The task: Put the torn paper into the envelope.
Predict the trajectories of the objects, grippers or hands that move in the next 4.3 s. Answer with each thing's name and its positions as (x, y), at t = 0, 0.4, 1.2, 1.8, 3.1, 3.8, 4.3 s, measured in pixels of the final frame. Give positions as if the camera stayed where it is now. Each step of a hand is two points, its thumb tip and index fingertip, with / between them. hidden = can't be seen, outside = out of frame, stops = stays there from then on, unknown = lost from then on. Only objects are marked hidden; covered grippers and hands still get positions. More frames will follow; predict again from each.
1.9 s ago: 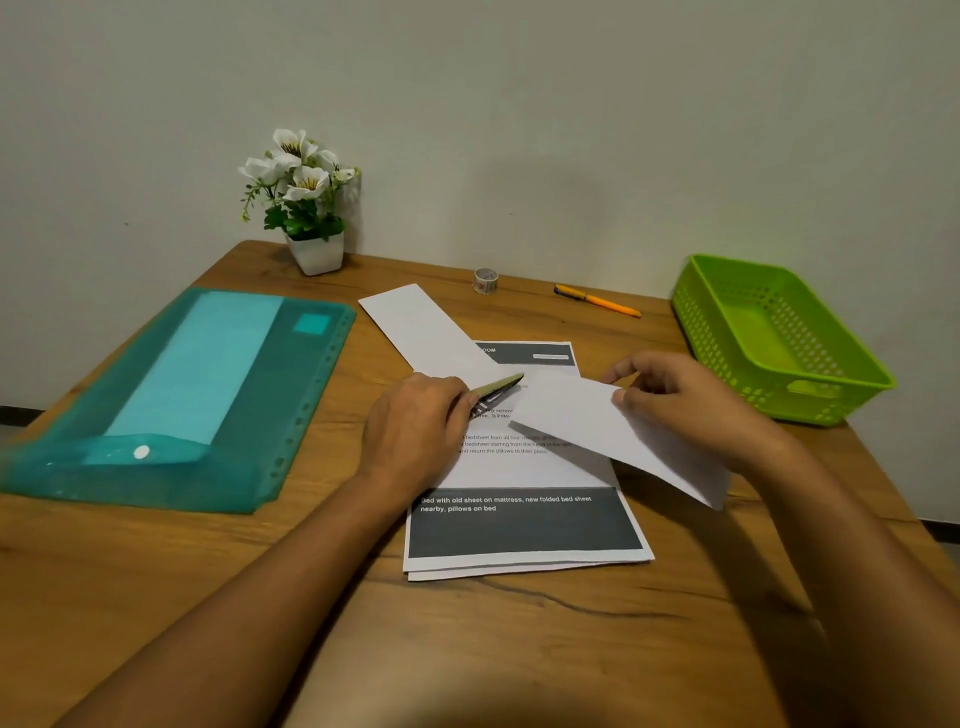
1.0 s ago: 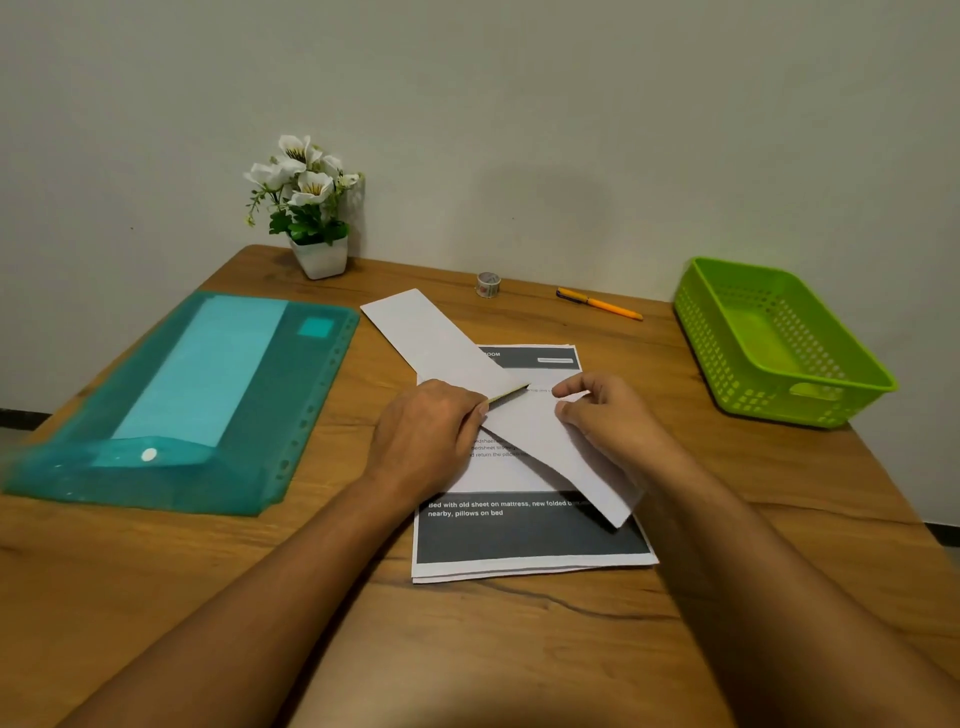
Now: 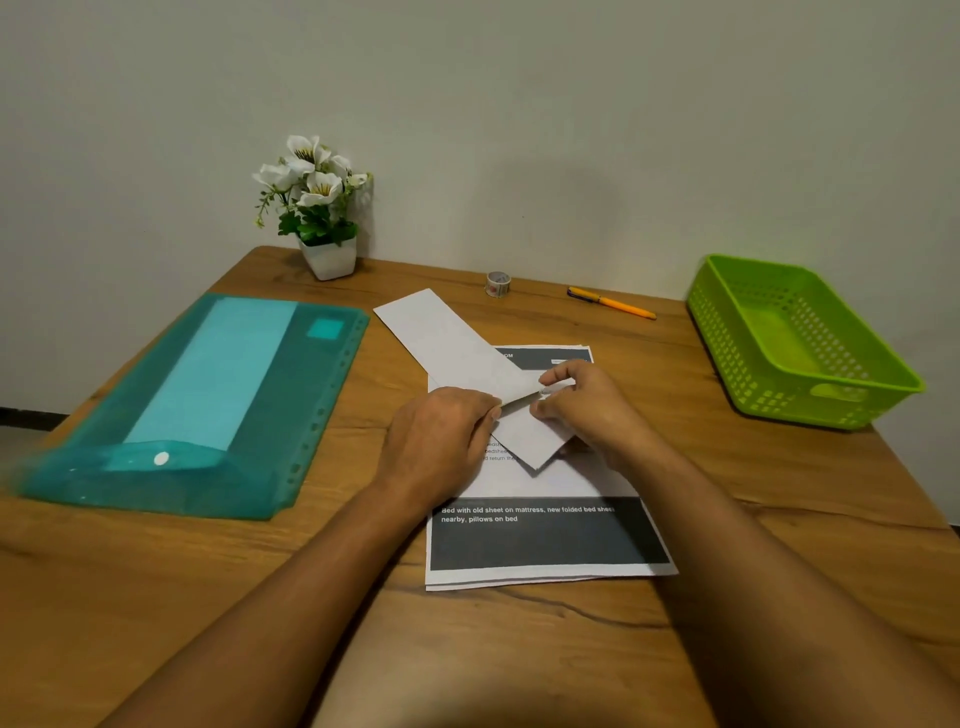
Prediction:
white envelope: (456, 354) (451, 352) (454, 352) (453, 353) (549, 218) (532, 308) (570, 338)
folded white paper strip: (494, 389) (491, 390) (509, 414) hidden hidden hidden hidden
left hand: (495, 404)/(497, 398) (489, 403)/(489, 408) (497, 406)/(500, 402) (494, 402)/(502, 400) (507, 125)/(519, 108) (532, 186)/(549, 176) (518, 170)/(519, 175)
right hand: (533, 408)/(539, 382) (568, 438)/(567, 410) (525, 413)/(526, 407) (524, 410)/(522, 408) (627, 132)/(622, 112) (580, 198)/(572, 193) (586, 209)/(586, 200)

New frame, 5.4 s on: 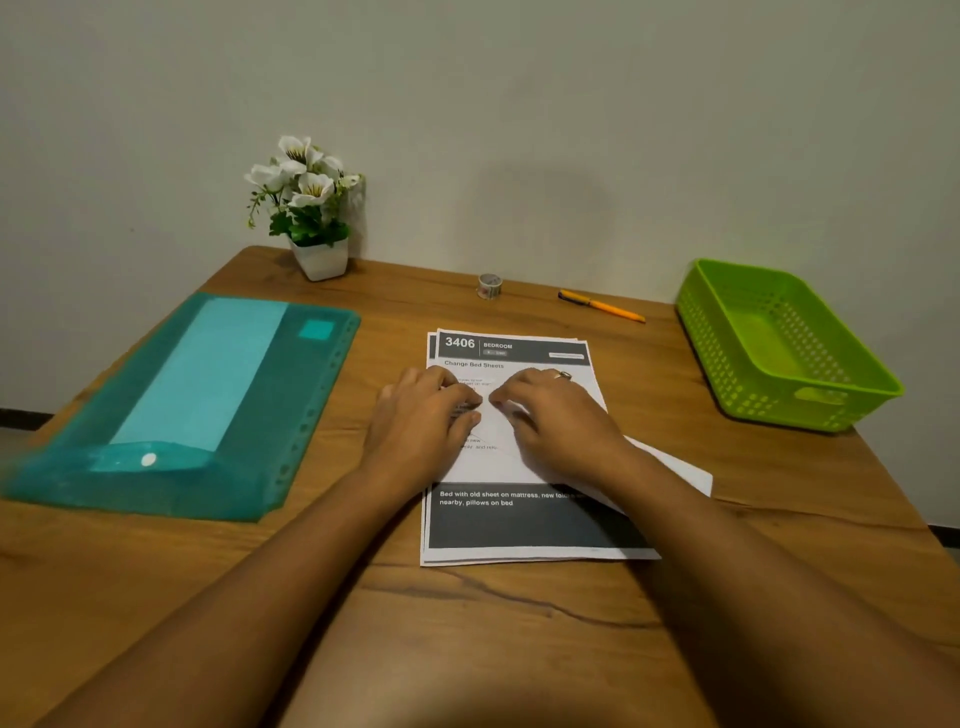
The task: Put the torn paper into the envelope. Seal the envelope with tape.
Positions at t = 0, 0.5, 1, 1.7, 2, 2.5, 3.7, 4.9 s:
white envelope: (593, 455) (588, 461) (588, 457) (585, 453) (589, 457) (584, 460) (531, 421) (558, 431)
small roll of patterned tape: (489, 285) (489, 285) (489, 285) (489, 285) (489, 285) (489, 285) (489, 285) (524, 283)
left hand: (478, 406)/(478, 389) (468, 443)/(476, 428) (468, 441)/(475, 425) (467, 443)/(474, 428) (465, 443)/(469, 431) (459, 441)/(462, 394) (465, 424)/(466, 389) (526, 285)/(522, 276)
right hand: (510, 406)/(490, 392) (502, 411)/(489, 398) (500, 388)/(487, 381) (494, 396)/(488, 404) (496, 411)/(484, 402) (502, 427)/(511, 413) (580, 412)/(606, 375) (589, 407)/(611, 368)

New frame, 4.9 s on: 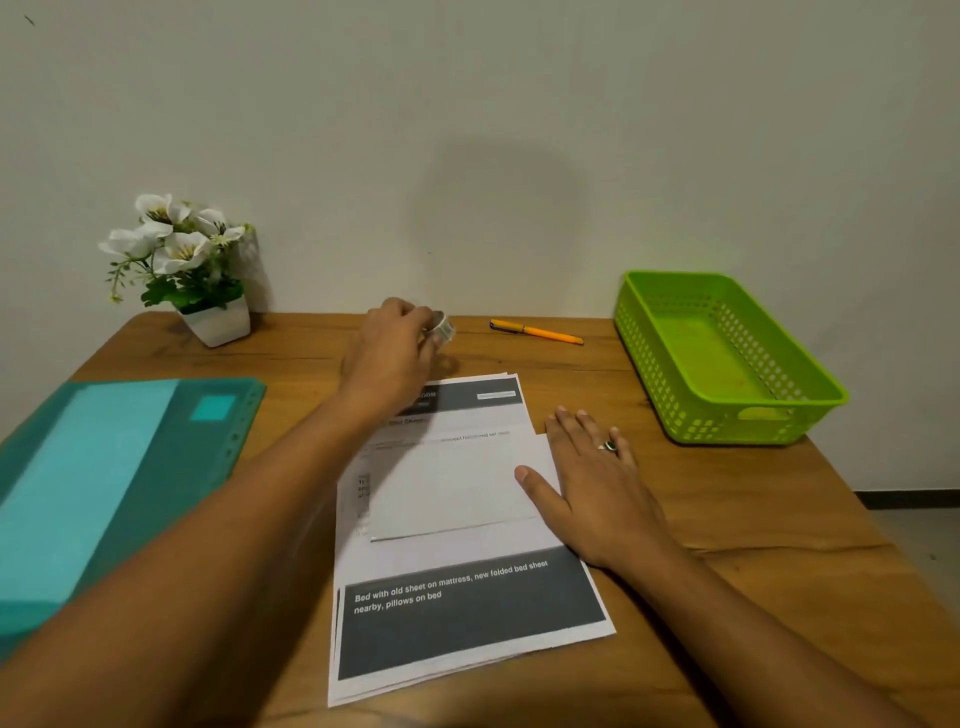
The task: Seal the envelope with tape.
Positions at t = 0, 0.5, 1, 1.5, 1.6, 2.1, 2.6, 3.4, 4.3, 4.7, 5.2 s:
small roll of patterned tape: (438, 329) (481, 466) (479, 469) (479, 472) (482, 470) (477, 470) (442, 385) (405, 340) stops
stamp-like piece of tape: hidden hidden hidden hidden hidden (497, 477) (527, 446) (537, 443) (535, 435) (578, 438) (576, 445)
left hand: (442, 330)/(439, 318) (471, 467)/(469, 478) (473, 466)/(470, 477) (473, 469)/(475, 473) (473, 469)/(475, 473) (486, 475)/(476, 477) (452, 384)/(448, 383) (527, 428)/(514, 444) (515, 447)/(518, 445) (532, 468)/(534, 439) (528, 467)/(538, 436)
right hand: (524, 461)/(548, 407) (526, 476)/(536, 450) (491, 486)/(499, 475) (503, 481)/(506, 483) (507, 475)/(511, 477) (510, 471)/(509, 473) (533, 449)/(532, 454) (537, 448)/(540, 456) (544, 445)/(545, 457) (595, 432)/(590, 450) (582, 439)/(588, 454)

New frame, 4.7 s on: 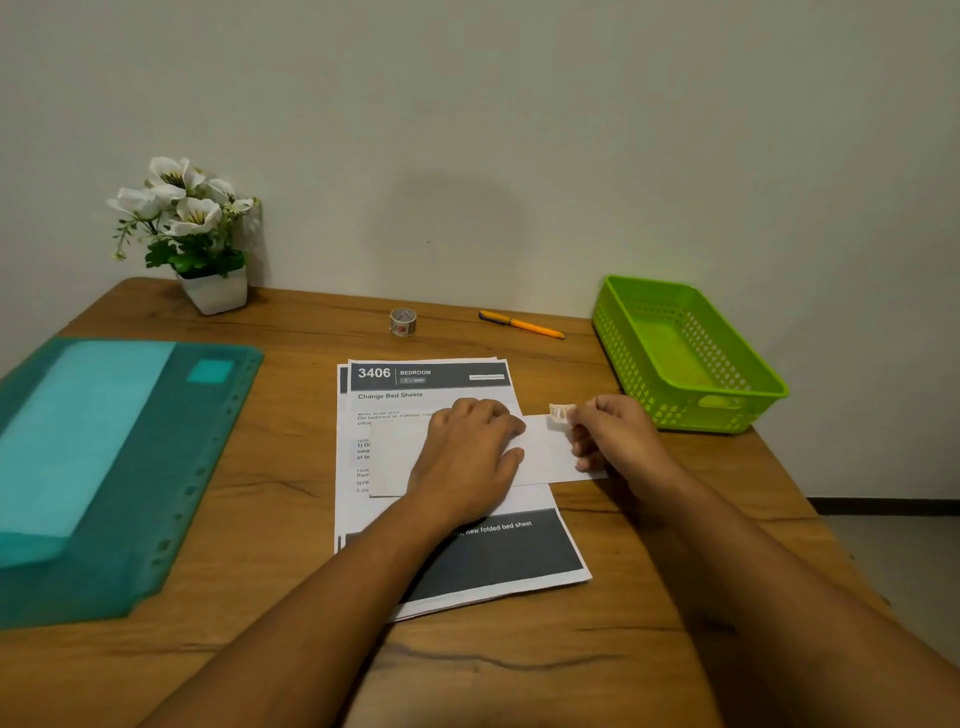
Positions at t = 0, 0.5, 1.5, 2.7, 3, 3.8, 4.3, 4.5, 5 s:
left hand: (520, 438)/(521, 415) (516, 438)/(525, 413) (515, 439)/(523, 414) (515, 439)/(523, 417) (518, 440)/(525, 416) (529, 445)/(529, 405) (551, 447)/(559, 410) (553, 446)/(557, 408) (552, 445)/(547, 402)
right hand: (576, 411)/(570, 427) (564, 417)/(569, 431) (562, 418)/(574, 429) (598, 416)/(597, 411) (563, 430)/(555, 414) (570, 450)/(554, 418) (580, 450)/(569, 425) (576, 437)/(569, 417) (571, 439)/(566, 426)

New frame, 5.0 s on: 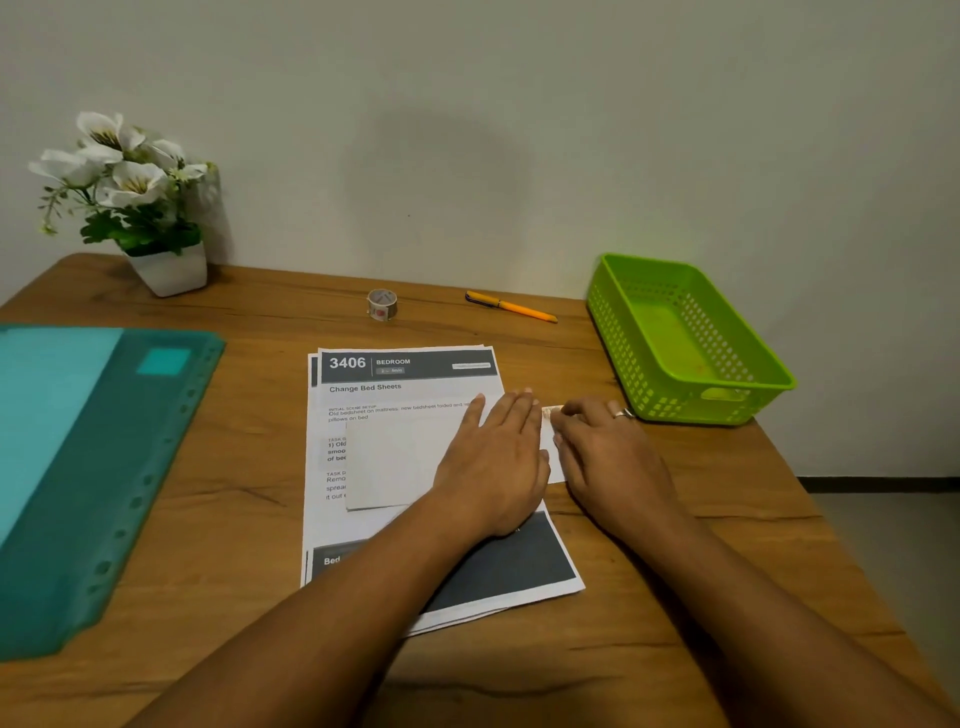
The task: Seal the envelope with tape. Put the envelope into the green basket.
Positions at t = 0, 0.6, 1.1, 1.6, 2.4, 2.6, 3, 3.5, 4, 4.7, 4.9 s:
white envelope: (468, 452) (468, 452) (468, 452) (468, 452) (469, 454) (472, 454) (476, 448) (474, 407) (536, 345) (734, 357) (712, 356)
stamp-like piece of tape: (555, 414) (555, 414) (555, 414) (555, 414) (557, 421) (558, 421) (562, 419) (577, 383) (645, 349) (782, 376) (754, 372)
left hand: (544, 442)/(539, 394) (546, 444)/(542, 393) (547, 445)/(542, 395) (420, 452)/(392, 379) (406, 471)/(386, 413) (406, 469)/(386, 415) (386, 433)/(384, 357) (348, 391)/(346, 374) (408, 307)/(400, 308) (691, 389)/(693, 353) (691, 405)/(695, 363)
right hand: (565, 433)/(559, 419) (574, 446)/(557, 418) (565, 432)/(566, 403) (565, 431)/(571, 403) (533, 451)/(567, 412) (533, 475)/(566, 415) (536, 472)/(569, 388) (585, 415)/(587, 405) (646, 402)/(654, 405) (764, 391)/(763, 386) (742, 372)/(741, 382)

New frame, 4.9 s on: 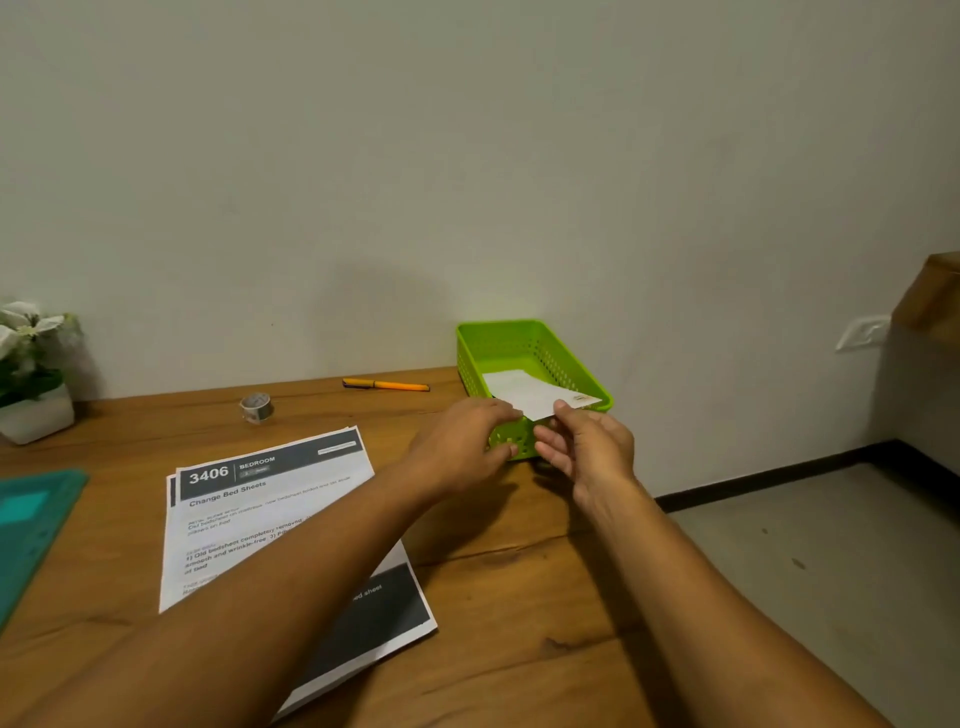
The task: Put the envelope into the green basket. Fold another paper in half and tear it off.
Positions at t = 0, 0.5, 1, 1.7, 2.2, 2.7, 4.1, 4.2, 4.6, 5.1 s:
printed sheet numbered 3406: (288, 540) (288, 540) (288, 540) (307, 556) (304, 546) (310, 551) (296, 567) (307, 559) (313, 554) (304, 554)
left hand: (515, 440)/(518, 404) (512, 449)/(518, 398) (289, 493)/(270, 447) (246, 510)/(246, 464) (225, 482)/(183, 405) (217, 486)/(223, 464) (260, 514)/(264, 475) (260, 515)/(265, 476) (310, 500)/(313, 470) (208, 529)/(216, 489)
right hand: (554, 404)/(557, 412) (539, 403)/(537, 427) (327, 482)/(354, 496) (317, 501)/(351, 437) (334, 488)/(366, 432) (370, 481)/(375, 435) (279, 513)/(288, 475) (316, 502)/(328, 467) (358, 497)/(367, 467) (355, 497)/(364, 466)

